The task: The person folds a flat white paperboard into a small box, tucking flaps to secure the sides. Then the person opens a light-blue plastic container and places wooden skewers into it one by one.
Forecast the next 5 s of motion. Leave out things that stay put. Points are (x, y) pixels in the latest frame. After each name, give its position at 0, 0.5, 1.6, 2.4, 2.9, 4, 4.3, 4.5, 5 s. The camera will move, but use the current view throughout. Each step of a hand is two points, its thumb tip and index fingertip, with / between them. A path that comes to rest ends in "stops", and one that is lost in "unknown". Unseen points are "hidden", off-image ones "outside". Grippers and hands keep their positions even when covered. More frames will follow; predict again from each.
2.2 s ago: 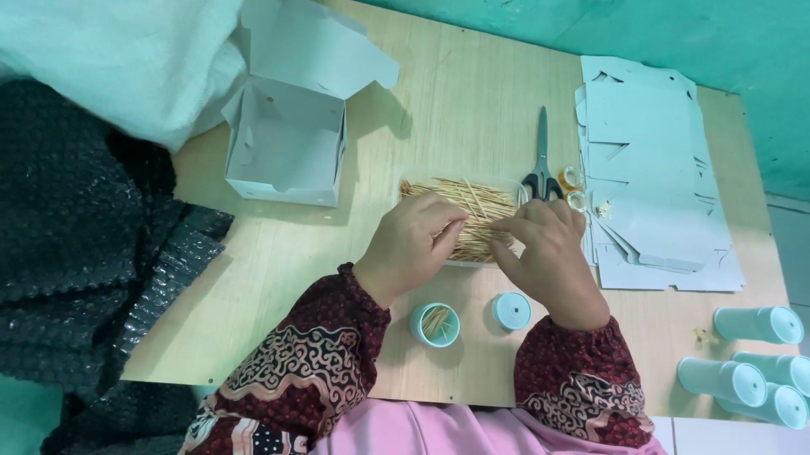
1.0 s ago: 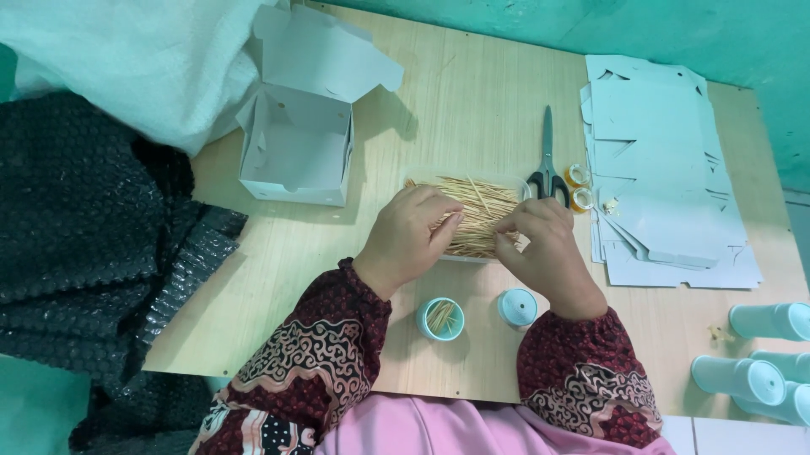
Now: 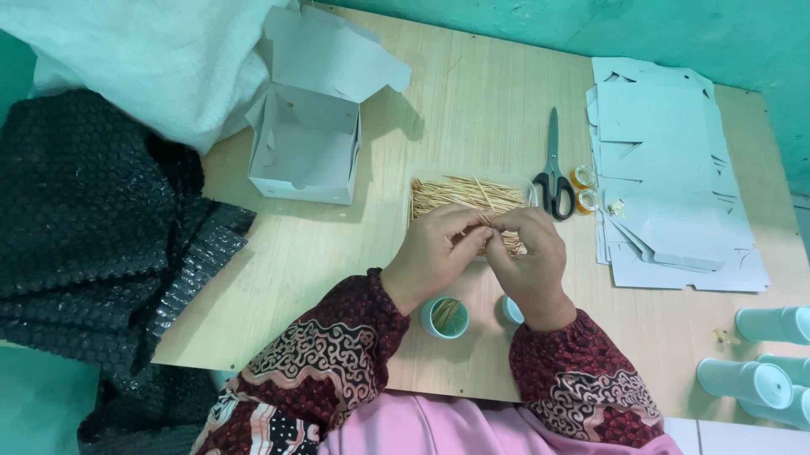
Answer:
small bunch of wooden skewers: (487, 224) (475, 219) (484, 249) (480, 250) (497, 243) (441, 313) stops
left hand: (489, 228)/(491, 227) (475, 210)/(483, 213) (487, 253)/(495, 250) (485, 244)/(490, 241) (488, 251)/(499, 247) (438, 293)/(445, 286) (435, 292)/(442, 282) (435, 290)/(442, 281) (442, 285)/(450, 278)
right hand: (495, 226)/(488, 228) (470, 241)/(485, 219) (454, 297)/(486, 217) (456, 272)/(476, 225) (498, 249)/(496, 232) (460, 296)/(460, 292) (486, 286)/(488, 294) (477, 280)/(482, 295) (486, 289)/(492, 299)

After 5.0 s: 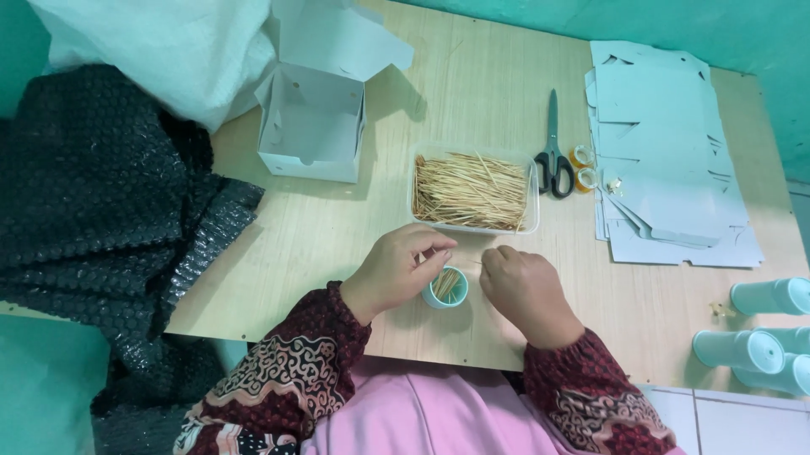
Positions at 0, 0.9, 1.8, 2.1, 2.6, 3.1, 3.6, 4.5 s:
left hand: (448, 253)/(456, 246) (475, 190)/(470, 188) (471, 197)/(465, 187) (471, 184)/(467, 178) (502, 179)/(498, 170) (472, 155)/(477, 163) (490, 178)/(490, 182) (496, 192)/(494, 194)
right hand: (490, 262)/(496, 272) (487, 180)/(498, 175) (483, 186)/(496, 181) (501, 180)/(505, 177) (494, 178)/(492, 173) (467, 193)/(480, 169) (466, 231)/(487, 139) (474, 220)/(506, 144)

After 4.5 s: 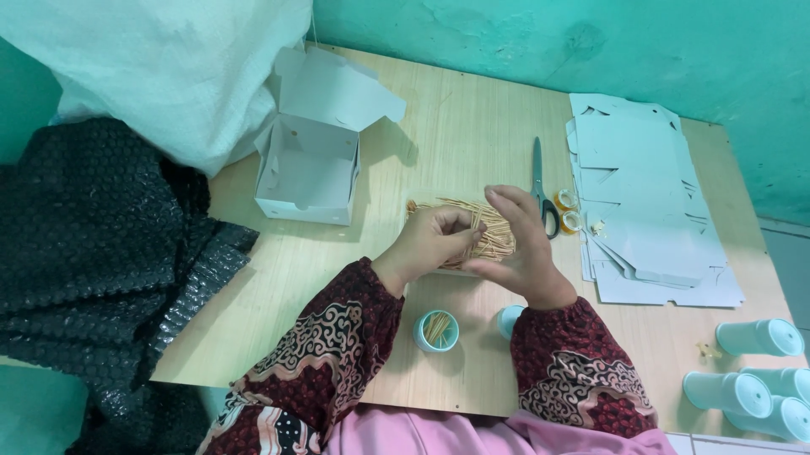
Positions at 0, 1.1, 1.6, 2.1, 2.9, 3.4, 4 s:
small bunch of wooden skewers: (473, 235) (458, 312) (435, 326) stops
left hand: (481, 236)/(480, 237) (455, 316)/(458, 316) (427, 311)/(436, 304) (425, 310)/(435, 302) (432, 314)/(441, 304) stops
right hand: (461, 264)/(489, 193) (462, 310)/(461, 308) (441, 314)/(440, 312) (436, 316)/(431, 307) (471, 324)/(452, 337) (469, 336)/(439, 340) (477, 325)/(454, 329)

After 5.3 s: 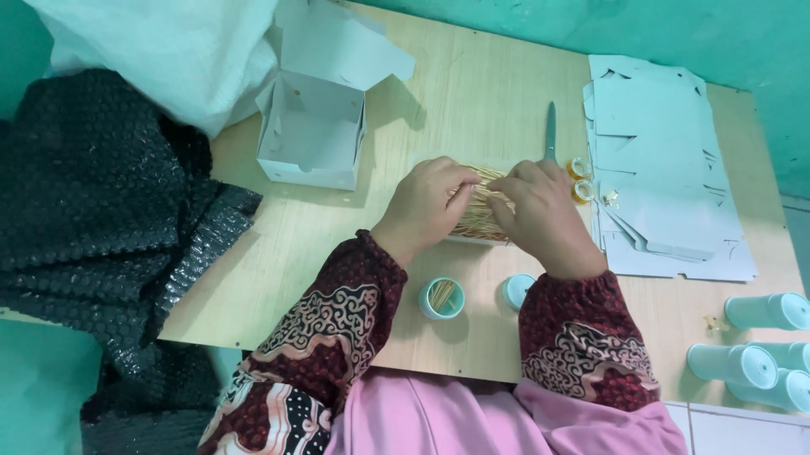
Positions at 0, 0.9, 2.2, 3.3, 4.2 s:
small bunch of wooden skewers: (481, 190) (486, 188) (445, 160) (479, 210) (476, 201)
left hand: (472, 185)/(481, 183) (476, 191)/(478, 188) (448, 152)/(450, 162) (486, 206)/(488, 192) (480, 198)/(485, 197)
right hand: (492, 202)/(495, 192) (492, 188)/(493, 185) (487, 189)/(495, 188) (459, 243)/(484, 175) (461, 231)/(487, 165)

